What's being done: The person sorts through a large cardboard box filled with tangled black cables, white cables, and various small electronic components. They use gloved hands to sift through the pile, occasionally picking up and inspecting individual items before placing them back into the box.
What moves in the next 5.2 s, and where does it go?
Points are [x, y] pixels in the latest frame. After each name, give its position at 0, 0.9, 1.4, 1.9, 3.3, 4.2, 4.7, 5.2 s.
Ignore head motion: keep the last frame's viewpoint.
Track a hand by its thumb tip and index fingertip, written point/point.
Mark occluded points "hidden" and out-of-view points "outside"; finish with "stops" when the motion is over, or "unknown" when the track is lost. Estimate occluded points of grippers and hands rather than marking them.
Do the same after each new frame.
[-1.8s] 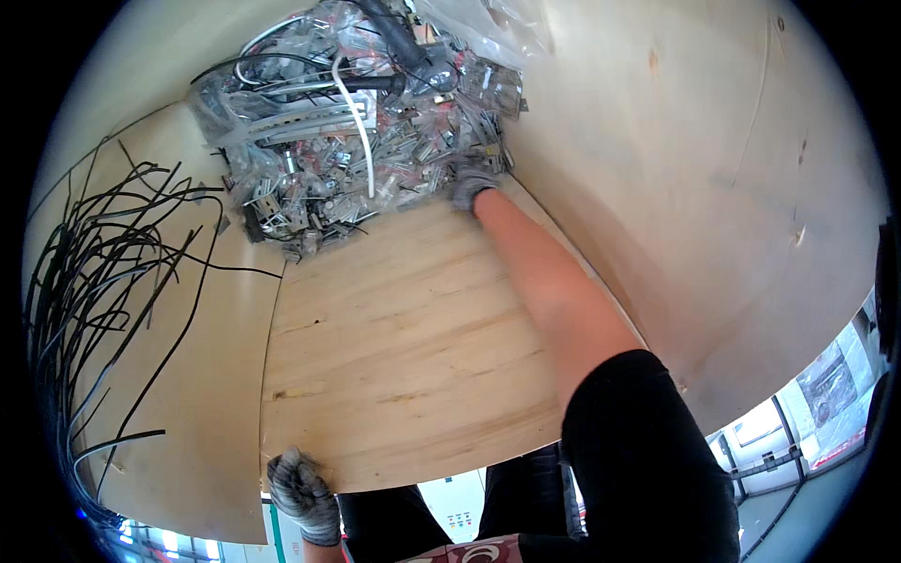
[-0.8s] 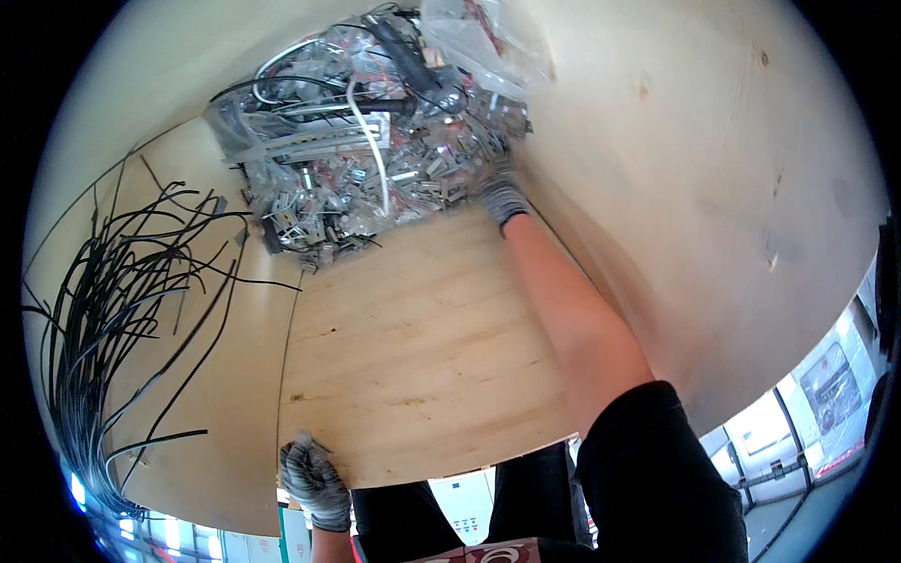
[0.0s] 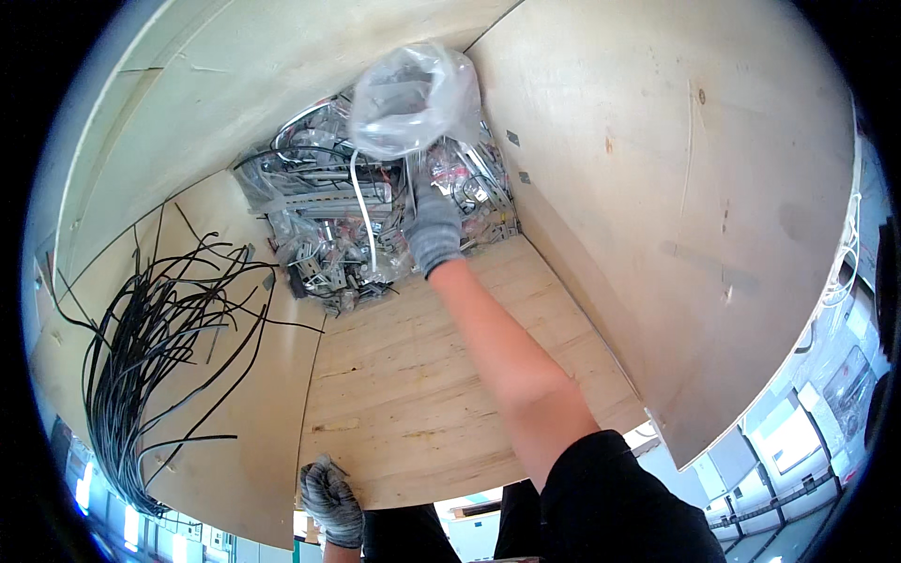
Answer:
large clear plastic bag: [414, 99] [461, 87] [447, 249] [389, 250] stops
white cable: [365, 214] [365, 214] hidden hidden [327, 200] [318, 138] stops
dark gray tube: [400, 99] [400, 99] [352, 189] hidden [336, 289] stops
handful of small metal brackets: [324, 466] [327, 470] [329, 466] [329, 468] [332, 470] [316, 416] [302, 385] [291, 371]
small metal bracket: hidden hidden hidden hidden hidden [411, 126] [413, 139] [289, 284]
left hand: [331, 475]/[326, 463] [338, 477]/[331, 466] [333, 470]/[330, 460] [331, 476]/[328, 465] [339, 477]/[336, 467] [311, 418]/[304, 396] [277, 388]/[285, 356] [273, 363]/[270, 336]
right hand: [409, 208]/[418, 181] [420, 163]/[429, 161] [404, 288]/[406, 278] [373, 147]/[376, 134] [348, 135]/[350, 108] [404, 130]/[418, 125] [408, 147]/[417, 136] [319, 278]/[317, 269]

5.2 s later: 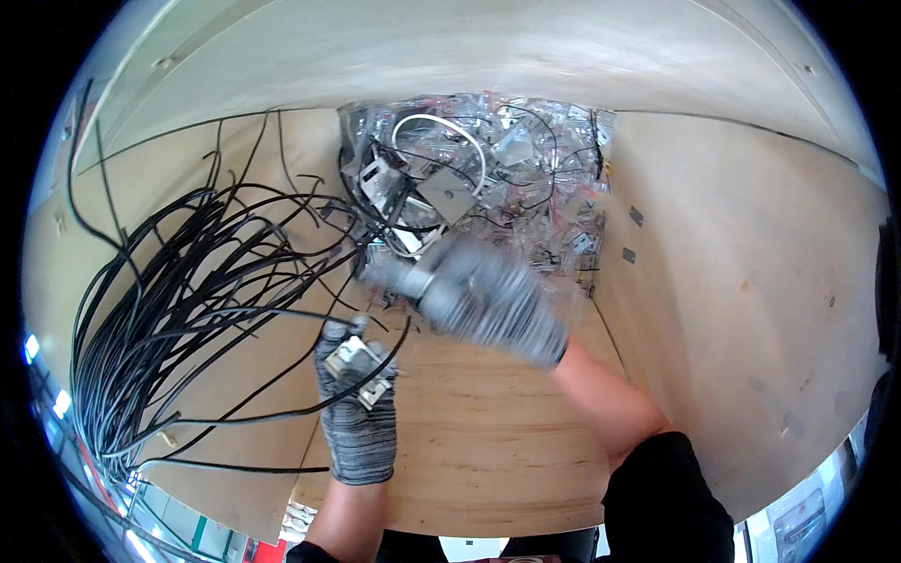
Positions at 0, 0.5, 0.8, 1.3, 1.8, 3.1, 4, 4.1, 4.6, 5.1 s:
white cable: [450, 124] [450, 124] [450, 124] [450, 124] [434, 131] [377, 279] [399, 266] stops
slotted metal rail: hidden hidden hidden hidden hidden [399, 214] [421, 205] stops
square gray metal plate: [448, 194] [448, 194] [448, 194] [448, 194] [426, 202] hidden hidden hidden hidden hidden
handful of small metal brackets: [358, 370] [384, 372] [437, 372] [416, 378] [412, 376] [411, 378] [416, 383] [412, 377] [410, 380] [395, 373]
small metal bracket: [401, 279] [386, 357] hidden hidden hidden hidden hidden hidden hidden hidden
small metal bracket: hidden hidden hidden hidden hidden hidden hidden hidden [520, 163] [400, 337]
left hand: [340, 355]/[343, 321] [359, 351]/[375, 337] [449, 375]/[443, 359] [436, 381]/[430, 364] [432, 379]/[422, 363] [435, 375]/[424, 358] [434, 381]/[427, 365] [438, 377]/[432, 363] [434, 374]/[425, 361] [422, 365]/[395, 339]
right hand: [443, 287]/[441, 276] [423, 381]/[403, 351] [508, 165]/[515, 138] [519, 241]/[519, 234] [445, 188]/[454, 170] [422, 322]/[409, 300] [516, 206]/[511, 183] [530, 209]/[525, 182] [524, 174]/[526, 158] [440, 323]/[443, 302]

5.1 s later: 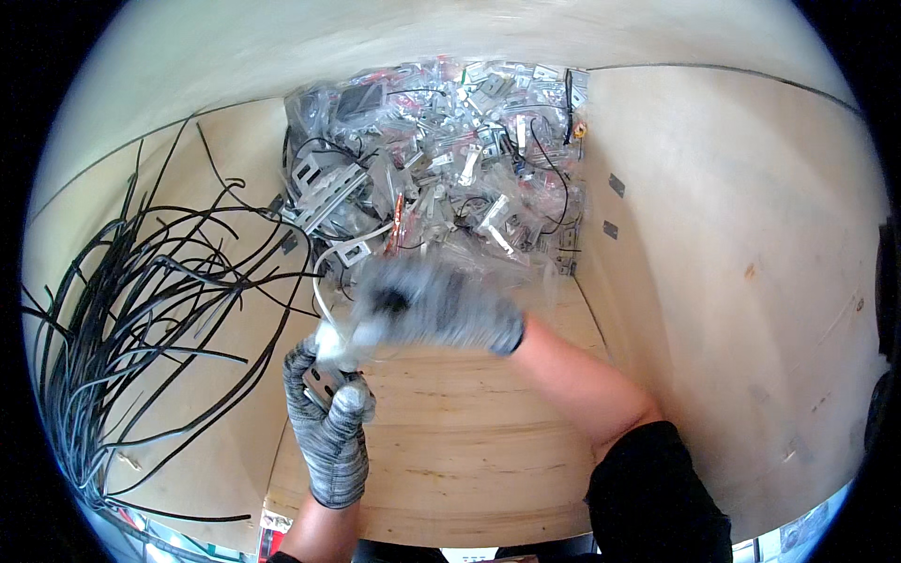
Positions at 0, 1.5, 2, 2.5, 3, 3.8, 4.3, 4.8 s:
handful of small metal brackets: [324, 384] [361, 406] [354, 409] [351, 406] [349, 410] [381, 520] [453, 496] [448, 499]
small metal bracket: [334, 342] [366, 417] hidden hidden hidden hidden hidden hidden
short black cable bundle: [569, 107] [569, 107] [569, 107] [581, 105] [576, 173] [481, 108] stops
left hand: [348, 377]/[327, 346] [352, 388]/[366, 377] [359, 385]/[354, 370] [362, 392]/[355, 381] [359, 393]/[353, 383] [383, 523]/[392, 503] [464, 503]/[467, 476] [461, 510]/[464, 486]
right hand: [376, 324]/[380, 300] [535, 188]/[548, 157] [531, 151]/[528, 111] [574, 104]/[584, 87] [540, 197]/[548, 171] [496, 242]/[485, 225] [458, 234]/[458, 214] [468, 220]/[465, 201]

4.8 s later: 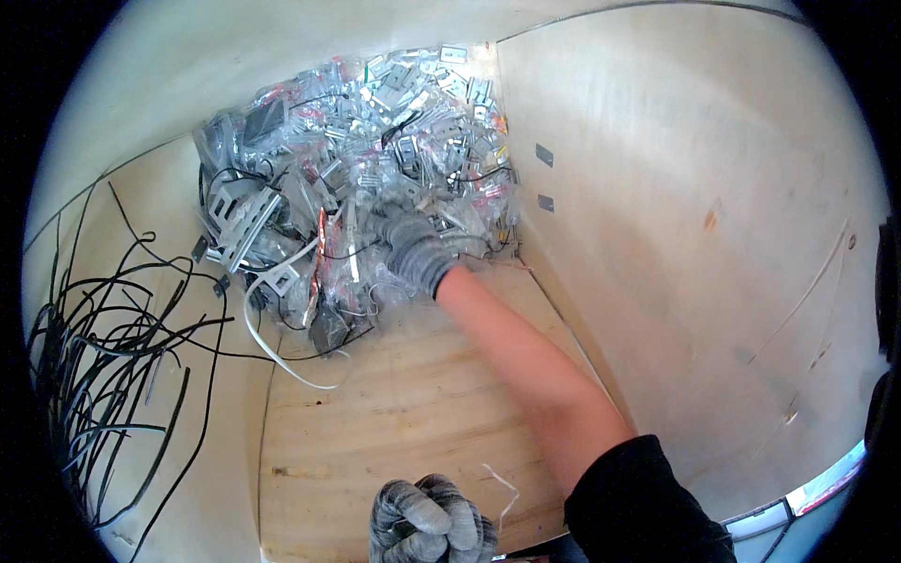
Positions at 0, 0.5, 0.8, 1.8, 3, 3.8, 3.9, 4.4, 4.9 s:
handful of small metal brackets: [420, 532] [404, 521] [401, 524] [393, 520] [379, 521] [367, 524] stops
short black cable bundle: [405, 124] [405, 124] [405, 124] [405, 124] [405, 124] [471, 164] [466, 162] [412, 162] [412, 162]
left hand: [436, 541]/[433, 516] [422, 533]/[422, 508] [419, 534]/[417, 510] [409, 540]/[405, 512] [407, 535]/[402, 507] [397, 537]/[393, 512] [397, 535]/[393, 510] unknown
right hand: [394, 223]/[387, 203] [407, 173]/[406, 140] [421, 205]/[423, 175] [462, 218]/[469, 191] [458, 118]/[454, 100] [434, 191]/[451, 169] [412, 190]/[430, 168] [450, 125]/[455, 104] [399, 145]/[397, 105]

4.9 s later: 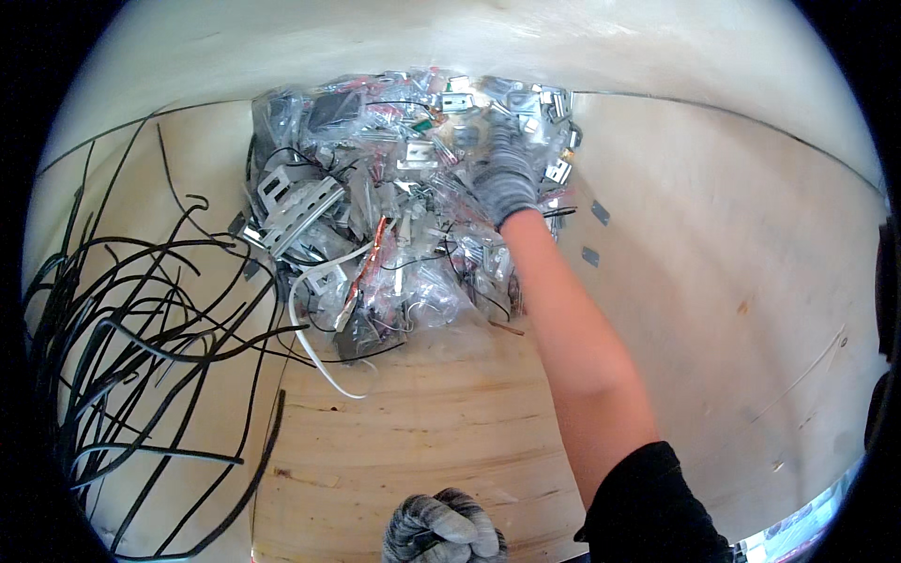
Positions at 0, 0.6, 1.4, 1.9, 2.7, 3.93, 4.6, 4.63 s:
handful of small metal brackets: [431, 539] [429, 537] [429, 536] [378, 524] [414, 517] [417, 537] [400, 526] [400, 522]
small metal bracket: hidden hidden [541, 161] [404, 538] [411, 512] [420, 540] hidden hidden
left hand: [463, 551]/[461, 531] [457, 552]/[456, 528] [454, 546]/[452, 522] [376, 505]/[377, 480] [425, 506]/[429, 482] [424, 517]/[424, 489] stops
right hand: [461, 168]/[468, 129] [485, 179]/[488, 152] [559, 159]/[558, 159] [438, 515]/[409, 483] [514, 124]/[520, 103] [531, 143]/[546, 119] [431, 184]/[418, 159] [426, 184]/[412, 159]

